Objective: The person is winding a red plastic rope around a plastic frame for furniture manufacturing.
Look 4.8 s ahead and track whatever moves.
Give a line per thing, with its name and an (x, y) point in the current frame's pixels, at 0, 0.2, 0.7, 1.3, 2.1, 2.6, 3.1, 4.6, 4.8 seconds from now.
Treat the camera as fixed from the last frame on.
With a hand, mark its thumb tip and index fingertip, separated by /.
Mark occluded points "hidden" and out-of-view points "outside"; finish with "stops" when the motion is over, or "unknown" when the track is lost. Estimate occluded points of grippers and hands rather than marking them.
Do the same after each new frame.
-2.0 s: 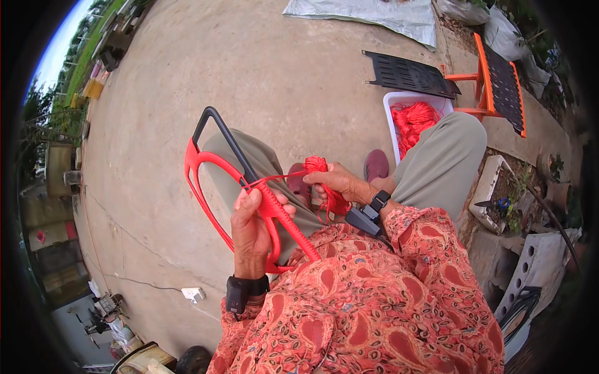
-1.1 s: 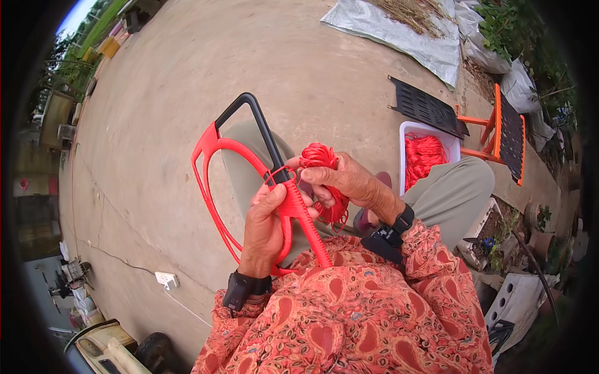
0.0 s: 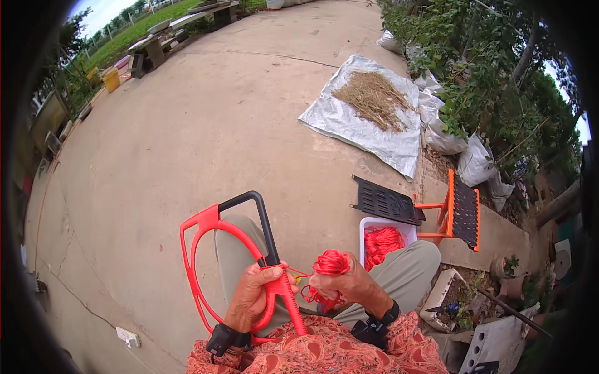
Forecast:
red and black plastic frame: (251, 247) (254, 245) (245, 248) (247, 250) (248, 248) (248, 253) (248, 251) (244, 257) (244, 256)
bundle of red plastic rope: (330, 275) (314, 277) (330, 274) (350, 264) (348, 263) (350, 273) (351, 273) (248, 271) (248, 271)
left hand: (279, 269)/(286, 266) (282, 269)/(284, 263) (269, 267)/(279, 267) (274, 269)/(280, 270) (275, 265)/(282, 266) (260, 272)/(280, 271) (264, 266)/(277, 268) (270, 282)/(277, 278) (268, 280)/(275, 276)
right hand: (314, 281)/(325, 286) (294, 284)/(310, 290) (315, 276)/(327, 284) (333, 264)/(343, 272) (344, 238)/(352, 253) (347, 252)/(356, 267) (347, 254)/(358, 268) (267, 272)/(257, 262) (268, 269)/(259, 261)

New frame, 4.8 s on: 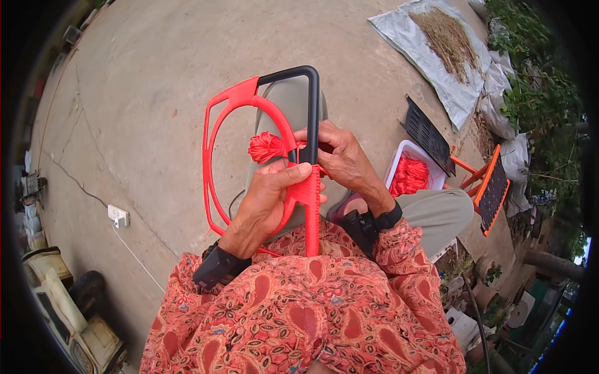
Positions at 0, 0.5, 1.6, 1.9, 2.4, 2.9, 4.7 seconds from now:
red and black plastic frame: (283, 125) (282, 122) (270, 102) (272, 93) (276, 122) (264, 121) (264, 121)
bundle of red plastic rope: (279, 147) (284, 144) (261, 147) (265, 131) (504, 182) (358, 180) (353, 177)
left hand: (305, 163)/(312, 161) (306, 157)/(313, 158) (313, 154)/(317, 148) (315, 156)/(320, 151) (301, 153)/(305, 153) (291, 150)/(293, 153) (285, 146)/(293, 149)
right hand: (305, 150)/(296, 137) (328, 160)/(327, 151) (265, 154)/(264, 143) (266, 128)/(261, 120) (494, 169)/(499, 156) (353, 169)/(353, 144) (335, 158)/(335, 170)

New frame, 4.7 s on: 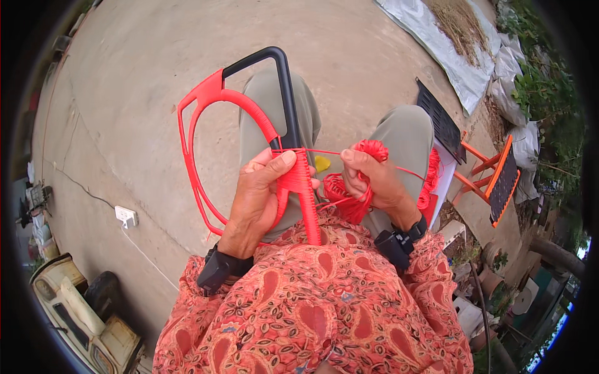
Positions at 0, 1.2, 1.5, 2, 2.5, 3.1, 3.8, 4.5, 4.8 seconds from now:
red and black plastic frame: (263, 122) (278, 123) (282, 124) (287, 115) (270, 123) (223, 135) (207, 128) (192, 121) (191, 122)
bundle of red plastic rope: (361, 178) (366, 170) (367, 173) (367, 168) (452, 215) (350, 222) (342, 223) (334, 223) (334, 223)
left hand: (287, 149)/(296, 150) (296, 154)/(311, 159) (285, 156)/(297, 164) (297, 149)/(309, 154) (302, 152)/(308, 153) (256, 153)/(263, 154) (239, 156)/(243, 153) (211, 146)/(219, 149) (197, 152)/(206, 152)
right hand: (341, 158)/(342, 170) (351, 144)/(363, 168) (352, 145)/(364, 168) (352, 138)/(363, 163) (463, 191)/(443, 168) (363, 241)/(366, 217) (515, 82)/(495, 57) (480, 49)/(463, 40) (484, 40)/(467, 36)

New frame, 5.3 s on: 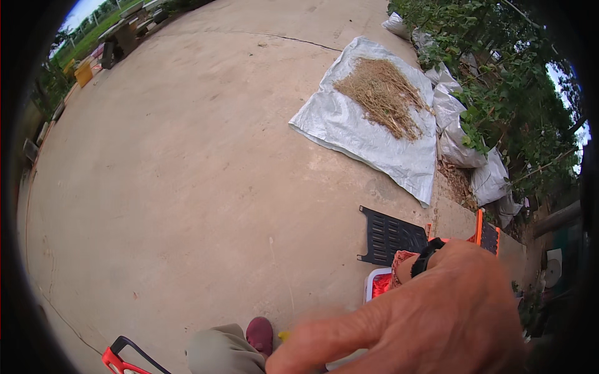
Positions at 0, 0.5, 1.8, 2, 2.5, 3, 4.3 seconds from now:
red and black plastic frame: (133, 367) outside outside outside outside outside outside
yellow leaf: (284, 335) (284, 335) (290, 336) (291, 314) (351, 279) (372, 262) (477, 360)
left hand: outside outside outside outside outside outside outside/(205, 373)
right hand: outside (309, 180)/(316, 160) (290, 330)/(290, 330) (296, 311)/(297, 309) (354, 285)/(353, 284) (390, 288)/(379, 295) (488, 369)/outside

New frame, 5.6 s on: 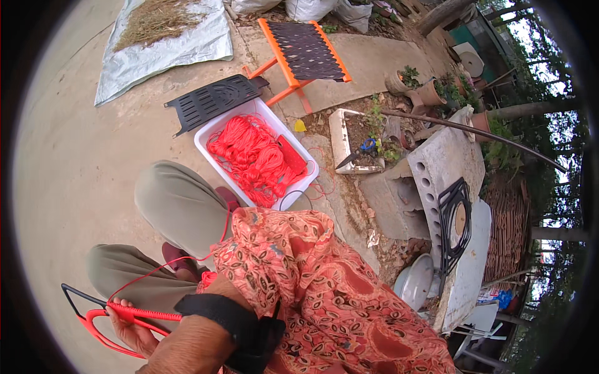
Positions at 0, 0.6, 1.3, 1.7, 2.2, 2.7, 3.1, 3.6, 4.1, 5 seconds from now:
red and black plastic frame: (109, 315) (109, 304) (107, 303) (115, 282) (115, 281) (115, 277) (86, 260) (92, 278) (115, 277) (114, 277)
bundle of red plastic rope: hidden hidden (243, 251) (248, 248) (206, 204) (123, 186) (105, 219) (123, 269) (136, 266) (136, 270)
left hand: (107, 304)/(113, 297) (113, 303)/(115, 293) (121, 296)/(126, 290) (133, 283)/(138, 275) (138, 291)/(141, 277) (142, 287)/(147, 276) (154, 263)/(151, 252) (140, 272)/(143, 260) (138, 282)/(140, 272) (140, 282)/(141, 268)
right hand: (122, 364)/(118, 363) (124, 301)/(129, 281) (241, 271)/(232, 260) (240, 270)/(226, 258) (176, 230)/(173, 210) (101, 231)/(98, 210) (119, 292)/(110, 294) (112, 296)/(102, 307) (162, 263)/(157, 256) (140, 263)/(134, 253)

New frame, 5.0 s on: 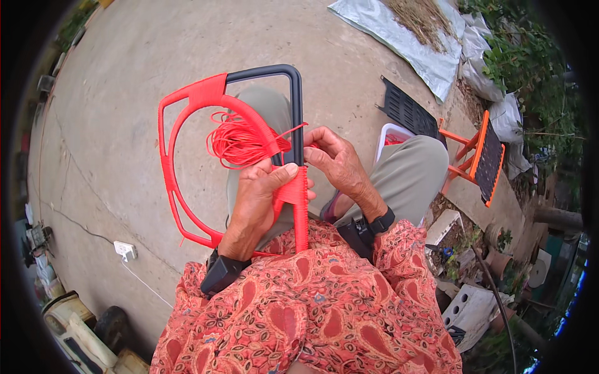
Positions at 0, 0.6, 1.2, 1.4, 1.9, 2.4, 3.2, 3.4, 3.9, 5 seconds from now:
red and black plastic frame: (262, 129) (258, 130) (248, 133) (254, 133) (253, 139) (233, 143) (229, 140) (237, 139) (257, 135) (260, 136)
bundle of red plastic rope: (253, 142) (295, 149) (386, 148) (494, 181) (362, 203) (310, 185) (422, 142) (470, 153) (457, 213) (347, 192)
left hand: (293, 166)/(298, 156) (290, 169)/(294, 163) (281, 165)/(287, 162) (281, 165)/(288, 163) (278, 165)/(282, 165) (255, 164)/(264, 164) (254, 162)/(264, 160) (263, 162)/(268, 158) (273, 159)/(285, 160) (281, 168)/(290, 160)
right hand: (303, 153)/(301, 139) (326, 159)/(323, 149) (434, 114)/(424, 116) (522, 166)/(514, 152) (348, 197)/(350, 159) (292, 182)/(290, 180) (411, 131)/(417, 131) (460, 139)/(469, 138) (454, 194)/(457, 185) (323, 199)/(335, 196)

